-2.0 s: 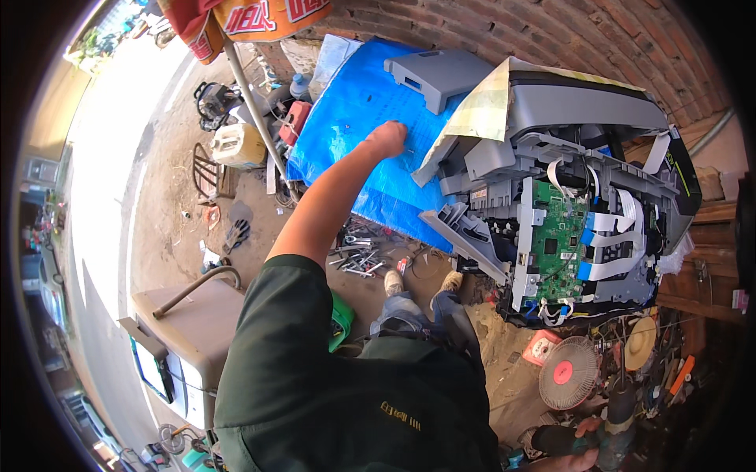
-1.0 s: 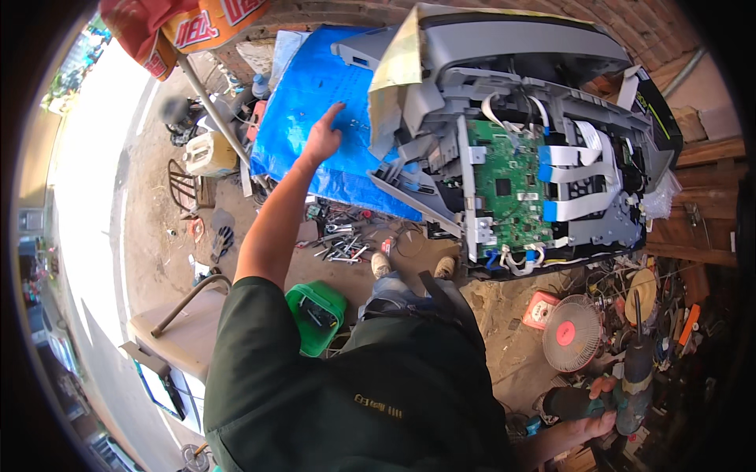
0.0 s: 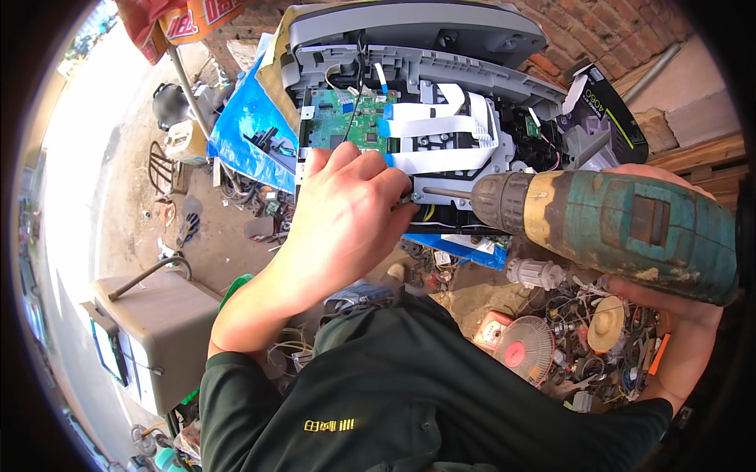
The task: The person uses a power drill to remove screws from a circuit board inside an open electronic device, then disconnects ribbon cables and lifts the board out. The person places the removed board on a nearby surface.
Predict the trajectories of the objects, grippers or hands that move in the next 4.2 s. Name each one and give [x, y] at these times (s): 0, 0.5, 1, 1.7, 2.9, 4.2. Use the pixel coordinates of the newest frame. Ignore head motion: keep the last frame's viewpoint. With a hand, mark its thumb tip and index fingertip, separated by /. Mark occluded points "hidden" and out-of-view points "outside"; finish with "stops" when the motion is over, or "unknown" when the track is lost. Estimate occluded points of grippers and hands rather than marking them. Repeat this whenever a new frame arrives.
teal cordless power drill: [614, 227] [608, 229] [618, 245] [606, 187] [572, 237] [612, 210]
left hand: [399, 210]/[402, 193] [403, 210]/[397, 203] [409, 211]/[402, 204] [411, 205]/[403, 209] [402, 209]/[399, 207] [400, 203]/[393, 196]
right hand: [611, 289]/[619, 177] [602, 300]/[612, 177] [601, 321]/[619, 192] [573, 329]/[576, 151] [543, 324]/[516, 132] [563, 315]/[536, 145]

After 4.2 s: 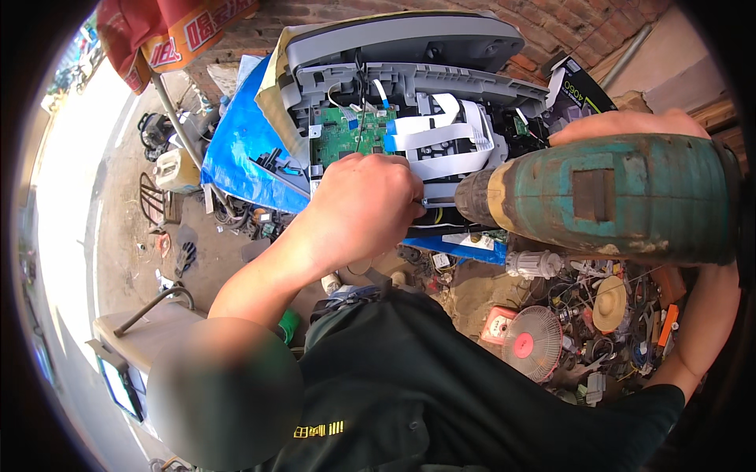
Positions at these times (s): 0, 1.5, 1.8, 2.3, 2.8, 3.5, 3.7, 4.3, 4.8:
teal cordless power drill: [608, 197] [555, 140] [560, 140] [569, 136] [570, 146] [597, 157] [619, 183] [286, 332] [176, 173]
left hand: [411, 211]/[403, 204] [416, 211]/[408, 200] [411, 212]/[407, 203] [419, 205]/[410, 195] [410, 200]/[407, 187] [410, 208]/[403, 201] [415, 204]/[410, 196] [295, 369]/[298, 303] [243, 233]/[223, 210]
right hand: [578, 291]/[540, 148] [621, 302]/[632, 204] [615, 270]/[612, 170] [611, 233]/[598, 139] [611, 250]/[599, 156] [616, 239]/[599, 143] [599, 212]/[581, 113] [307, 354]/[282, 275] [261, 267]/[267, 245]

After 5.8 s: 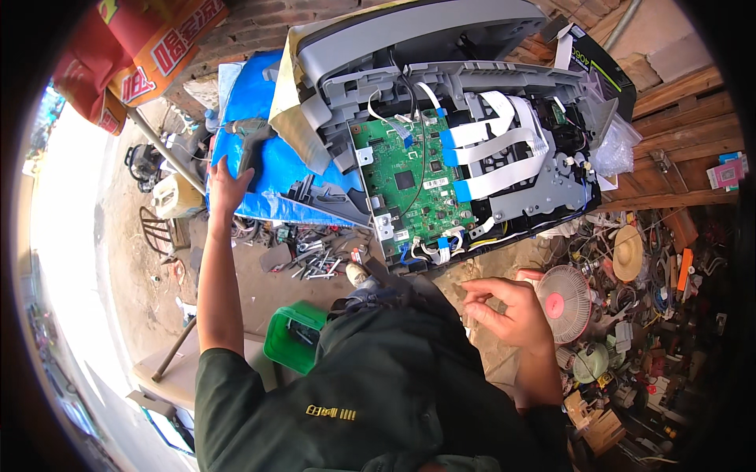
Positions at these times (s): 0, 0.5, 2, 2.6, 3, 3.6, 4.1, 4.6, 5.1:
left hand: [248, 171]/[222, 154] [284, 228]/[273, 209] [383, 244]/[362, 204] [391, 243]/[367, 206] [400, 246]/[372, 206] [399, 247]/[372, 207] [399, 248]/[372, 206] [403, 252]/[372, 206] [437, 288]/[445, 243]
right hand: [465, 309]/[466, 284] [485, 228]/[490, 223] [474, 219]/[490, 220] [460, 144]/[440, 109] [473, 121]/[458, 105] [468, 122]/[473, 118] [471, 126]/[481, 118] [468, 127]/[480, 120] [455, 126]/[473, 113]

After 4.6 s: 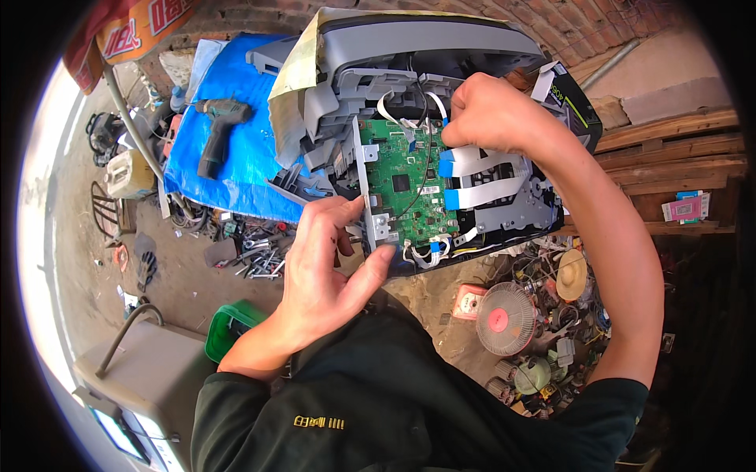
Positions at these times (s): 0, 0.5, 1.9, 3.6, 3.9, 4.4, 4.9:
green circuit board: [406, 184] [407, 177] [395, 160] [414, 188] stops
left hand: [384, 254]/[359, 205] [422, 292]/[435, 248] [433, 270]/[439, 225] [378, 141]/[364, 128] [372, 135]/[356, 132] [366, 135]/[351, 131] [373, 134]/[362, 131]
right hand: [458, 142]/[468, 137] [446, 139]/[464, 129] [450, 141]/[464, 135] [469, 218]/[475, 210] [467, 228]/[476, 230] [457, 224]/[466, 222] [466, 228]/[473, 228]

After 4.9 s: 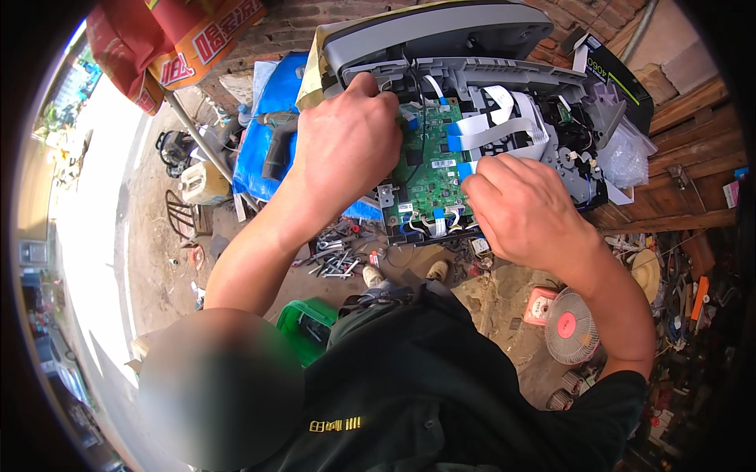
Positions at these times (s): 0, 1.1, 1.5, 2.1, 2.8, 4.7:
left hand: [385, 122]/[378, 121] [416, 261]/[424, 216] [421, 265]/[430, 230] [422, 261]/[431, 234] [451, 233]/[448, 205] [401, 204]/[397, 167]
right hand: [484, 203]/[490, 202] [481, 202]/[487, 199] [477, 202]/[482, 197] stops

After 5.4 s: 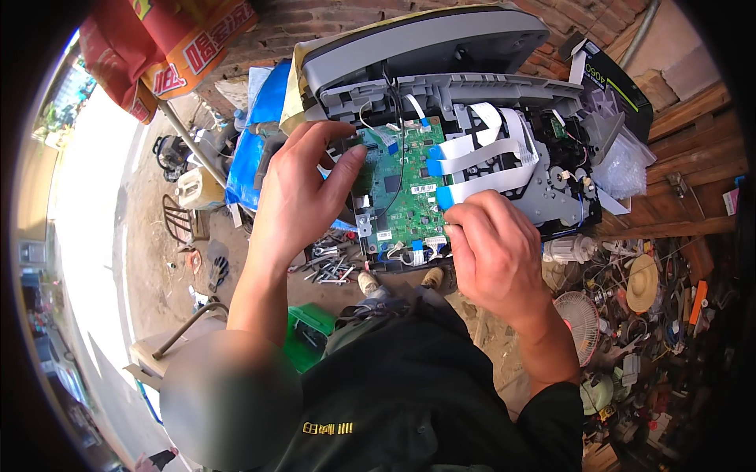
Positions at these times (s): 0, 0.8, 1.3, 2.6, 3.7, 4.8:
green circuit board: [400, 184] [411, 217] [406, 207] [400, 182] [399, 190] [399, 189]
left hand: [358, 154]/[349, 133] [423, 172]/[427, 141] [433, 155]/[432, 140] [357, 195]/[347, 189] [434, 125]/[466, 124] [432, 136]/[454, 134]
right hand: [457, 228]/[457, 221] [458, 231]/[456, 221] [457, 229]/[453, 217] [456, 232]/[458, 216] [460, 234]/[455, 217] [454, 241]/[465, 245]

